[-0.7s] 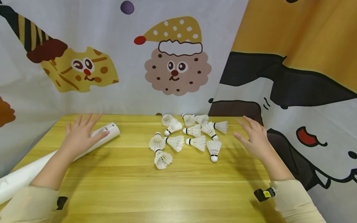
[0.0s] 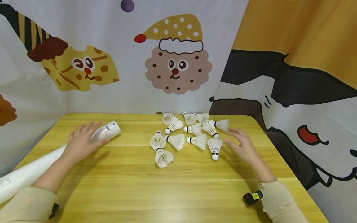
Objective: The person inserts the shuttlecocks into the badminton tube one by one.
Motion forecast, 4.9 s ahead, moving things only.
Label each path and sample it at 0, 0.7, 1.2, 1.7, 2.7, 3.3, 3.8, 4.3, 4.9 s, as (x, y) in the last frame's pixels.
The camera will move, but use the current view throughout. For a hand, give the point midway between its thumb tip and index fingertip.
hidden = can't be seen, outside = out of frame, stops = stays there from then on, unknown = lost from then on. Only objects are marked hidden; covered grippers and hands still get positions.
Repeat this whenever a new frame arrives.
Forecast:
white badminton tube: (54, 157) (54, 158) (55, 158) (54, 158) (56, 150) (67, 147) (88, 144) (100, 145) (106, 147)
white shuttlecock: (215, 148) (215, 148) (214, 149) (212, 149) (214, 146) (217, 139) (219, 131) (216, 124) (199, 123)
left hand: (105, 131) (103, 136) (102, 138) (101, 138) (100, 129) (112, 129) (128, 132) (139, 136) (144, 139)
right hand: (226, 136) (224, 139) (223, 141) (223, 145) (225, 145) (231, 139) (234, 133) (231, 126) (215, 124)

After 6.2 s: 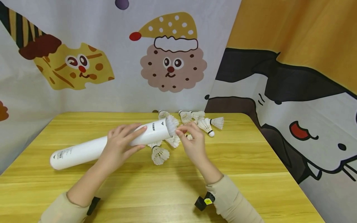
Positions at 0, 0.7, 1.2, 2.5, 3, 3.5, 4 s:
right hand: (177, 131) (169, 133) (169, 133) (225, 113) (229, 119) (228, 123) (223, 124)

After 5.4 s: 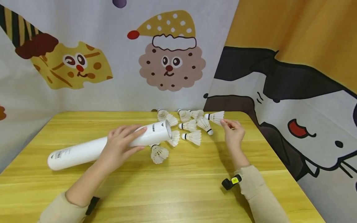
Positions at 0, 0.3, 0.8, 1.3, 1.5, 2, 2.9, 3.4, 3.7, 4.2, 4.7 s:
white shuttlecock: (215, 117) (211, 117) (200, 121) (186, 127) (182, 127) (173, 129) (170, 130) hidden hidden hidden hidden
right hand: (223, 120) (221, 120) (212, 125) (195, 132) (190, 133) (178, 135) (170, 137) (170, 138) (173, 135) (192, 130) (201, 131)

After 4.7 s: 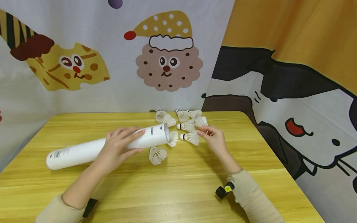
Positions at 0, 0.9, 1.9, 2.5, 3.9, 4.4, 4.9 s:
white shuttlecock: (191, 138) (189, 138) (188, 134) (189, 126) (173, 134) (171, 134) (169, 134)
right hand: (199, 131) (196, 139) (197, 136) (200, 129) (180, 140) (173, 142) (170, 141)

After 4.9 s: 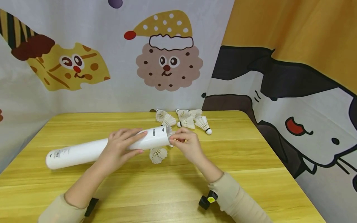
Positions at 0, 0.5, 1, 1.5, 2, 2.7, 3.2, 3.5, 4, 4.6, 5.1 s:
white shuttlecock: (187, 123) (187, 123) (187, 123) (187, 123) (187, 123) (187, 123) (186, 123) (187, 123) (187, 123) (191, 122) (193, 119)
right hand: (170, 141) (169, 143) (169, 142) (176, 133) (193, 122) (199, 120) (195, 123) (194, 125) (194, 125) (199, 123) (202, 121)

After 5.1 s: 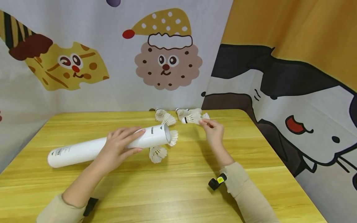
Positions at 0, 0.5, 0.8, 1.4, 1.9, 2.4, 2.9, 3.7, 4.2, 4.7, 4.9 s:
white shuttlecock: (192, 118) (189, 119) (185, 122) (174, 130) (172, 134) (169, 134) hidden hidden hidden hidden hidden
right hand: (202, 120) (200, 122) (198, 126) (186, 136) (179, 140) (170, 141) (167, 141) (166, 140) (177, 126) (180, 118) (178, 118)

